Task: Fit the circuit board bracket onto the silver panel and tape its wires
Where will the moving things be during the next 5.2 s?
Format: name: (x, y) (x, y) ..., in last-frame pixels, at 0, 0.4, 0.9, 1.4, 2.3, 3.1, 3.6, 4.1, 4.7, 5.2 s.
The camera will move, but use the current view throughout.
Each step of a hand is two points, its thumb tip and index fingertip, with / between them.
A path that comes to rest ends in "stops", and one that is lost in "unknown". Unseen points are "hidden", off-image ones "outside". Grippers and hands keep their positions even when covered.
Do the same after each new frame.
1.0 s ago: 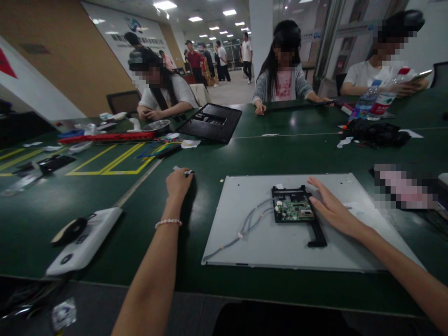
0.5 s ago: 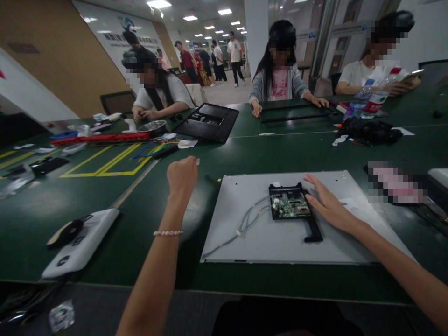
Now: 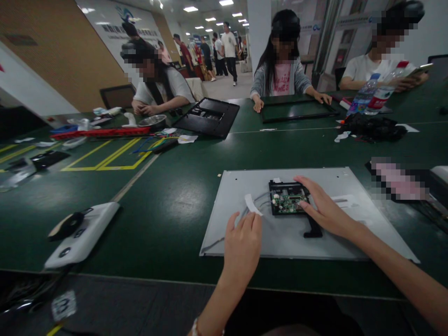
silver panel: (299, 212) (299, 212) (299, 212) (299, 212) (300, 212) (290, 212) (274, 209) (257, 207) (227, 204) (211, 205)
black circuit board bracket with wires: (290, 200) (290, 200) (291, 199) (291, 199) (291, 199) (282, 200) (268, 197) (251, 196) (220, 195) (206, 194)
white tape strip: (252, 205) (254, 206) (254, 209) (252, 208) (138, 197) stops
left hand: (256, 225)/(265, 222) (263, 223)/(264, 224) (248, 213)/(253, 203) (253, 216)/(249, 194) (231, 208)/(220, 190) (209, 198)/(208, 189) (200, 196)/(198, 187) (193, 193)/(187, 185) (174, 190)/(163, 184) (166, 191)/(161, 191)
right hand: (301, 203)/(296, 179) (301, 205)/(293, 183) (275, 230)/(262, 211) (267, 255)/(257, 225) (380, 201)/(376, 188) unknown

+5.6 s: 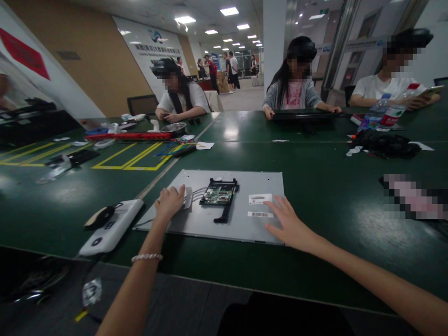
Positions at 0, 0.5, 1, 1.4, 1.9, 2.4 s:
black circuit board bracket with wires: (218, 194) (213, 193) (215, 193) (211, 184) stops
left hand: (183, 188)/(177, 192) (178, 186)/(172, 187) (226, 206)/(216, 190) (221, 192)/(211, 181) (218, 188)/(208, 178) (218, 162)/(210, 161)
right hand: (266, 226)/(265, 203) (255, 237)/(255, 209) (254, 238)/(252, 214) unknown

